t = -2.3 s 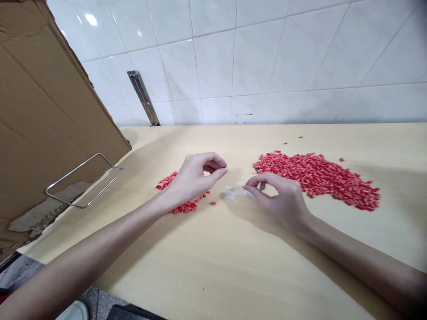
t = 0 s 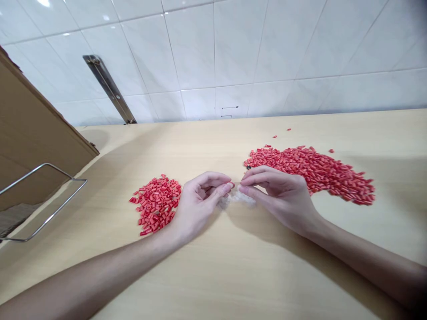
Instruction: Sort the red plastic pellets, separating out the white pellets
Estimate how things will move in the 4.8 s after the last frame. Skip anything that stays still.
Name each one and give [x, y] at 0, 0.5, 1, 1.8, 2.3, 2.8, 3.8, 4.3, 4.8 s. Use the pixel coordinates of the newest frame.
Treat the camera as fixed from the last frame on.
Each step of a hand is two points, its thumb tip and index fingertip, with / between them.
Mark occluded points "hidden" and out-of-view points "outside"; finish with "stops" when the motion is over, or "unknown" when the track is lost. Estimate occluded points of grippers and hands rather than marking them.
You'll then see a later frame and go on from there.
right hand: [244, 190]/[242, 187] [243, 191]/[243, 184] [242, 195]/[244, 184] [243, 195]/[247, 180] [243, 188]/[244, 179] [240, 200]/[229, 201] [241, 191]/[240, 191] [242, 191]/[244, 189] [243, 191]/[242, 181]

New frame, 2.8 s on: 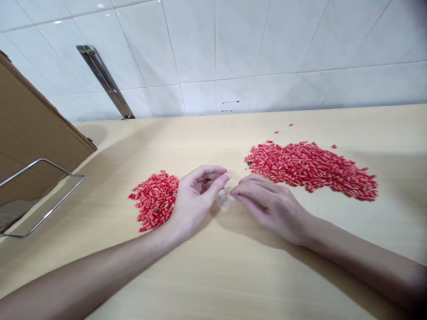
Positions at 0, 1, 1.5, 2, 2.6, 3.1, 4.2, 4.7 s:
small red plastic pellet: [228, 174] [230, 176] [233, 180] [235, 181] [234, 180] [236, 183] stops
left hand: [231, 177]/[228, 173] [233, 180]/[230, 176] [236, 185]/[234, 179] [237, 184]/[237, 180] [235, 185]/[236, 180] [237, 188]/[239, 183] stops
right hand: [241, 197]/[230, 197] [242, 187]/[242, 187] [244, 187]/[245, 185] [245, 187]/[244, 177] [243, 190]/[245, 177] [243, 193]/[249, 183] [243, 193]/[251, 185] [243, 194]/[252, 186]

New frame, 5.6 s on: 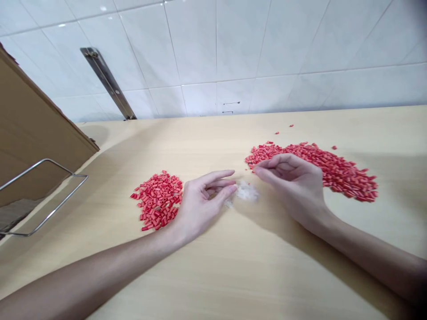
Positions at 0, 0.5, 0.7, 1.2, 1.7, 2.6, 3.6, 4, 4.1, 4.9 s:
small red plastic pellet: hidden hidden hidden hidden hidden [230, 178] [234, 180] [236, 179] stops
left hand: [240, 189]/[236, 173] [240, 189]/[245, 176] [213, 163]/[214, 159] [200, 199]/[202, 202] [190, 186]/[193, 191] [235, 178]/[229, 178] [238, 184]/[234, 177] [238, 182]/[235, 177] [238, 183]/[235, 178] [239, 187]/[238, 182]
right hand: [256, 169]/[267, 167] [245, 186]/[243, 178] [239, 201]/[230, 192] [240, 201]/[227, 199] [246, 189]/[237, 190] [244, 181]/[241, 182] [247, 184]/[245, 183] [248, 185]/[247, 185] [248, 184]/[248, 184] [245, 191]/[253, 182]

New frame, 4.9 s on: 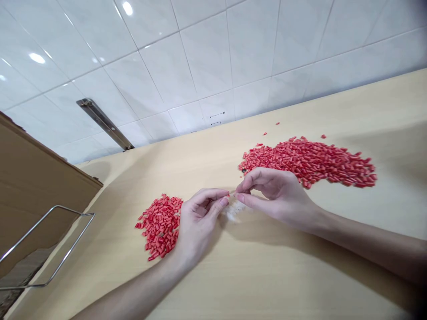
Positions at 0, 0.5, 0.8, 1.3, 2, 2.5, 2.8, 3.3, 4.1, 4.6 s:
left hand: [231, 199]/[230, 194] [233, 202]/[232, 196] [235, 202]/[232, 194] [234, 200]/[231, 196] [234, 200]/[232, 195] [234, 201]/[233, 195] [235, 202]/[233, 196] [243, 216]/[246, 210] [178, 202]/[185, 196] [169, 203]/[178, 205]
right hand: [237, 203]/[242, 193] [235, 208]/[243, 197] [236, 203]/[242, 193] [236, 199]/[245, 191] [237, 198]/[244, 190] [235, 198]/[248, 193] [236, 199]/[248, 196] [252, 165]/[263, 162] [235, 213]/[228, 213] [240, 205]/[232, 212]

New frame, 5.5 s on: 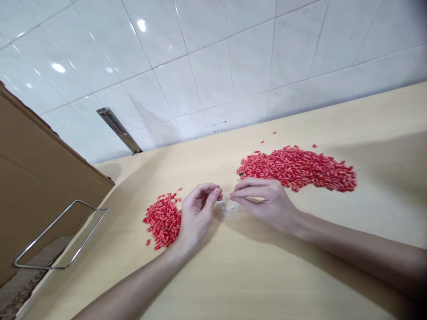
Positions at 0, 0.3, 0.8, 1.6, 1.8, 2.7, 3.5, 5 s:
small red plastic pellet: [220, 190] [221, 191] [224, 192] [226, 194] [226, 194] [228, 195] [228, 196] hidden
left hand: [222, 191]/[220, 189] [225, 194]/[221, 191] [228, 196]/[226, 191] [229, 200]/[227, 192] [229, 200]/[227, 193] [229, 202]/[228, 194] [230, 201]/[229, 194] [182, 189]/[188, 189]
right hand: [235, 196]/[229, 200] [234, 195]/[230, 198] [233, 197]/[229, 198] [230, 201]/[227, 198] [231, 197]/[228, 197] [230, 198]/[232, 200] [232, 197]/[231, 200] [234, 207]/[229, 210]

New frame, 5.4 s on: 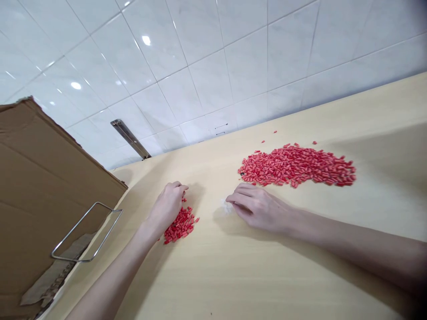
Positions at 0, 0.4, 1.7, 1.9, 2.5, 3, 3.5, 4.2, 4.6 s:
small red plastic pellet: hidden [221, 201] [226, 191] [223, 192] [225, 191] [227, 191] [228, 191] [230, 192] hidden
left hand: [187, 193]/[192, 195] [218, 202]/[223, 203] [229, 196]/[227, 191] [227, 197]/[226, 193] [226, 193]/[227, 189] [228, 195]/[228, 191] [228, 196]/[230, 190] [228, 198]/[231, 193] [233, 201]/[234, 191]
right hand: [235, 202]/[226, 205] [236, 189]/[227, 190] [234, 185]/[231, 184] [232, 189]/[231, 190] [230, 193]/[229, 193] [230, 194]/[227, 190] [231, 195]/[231, 186] [231, 196]/[235, 187] [243, 171]/[251, 167]

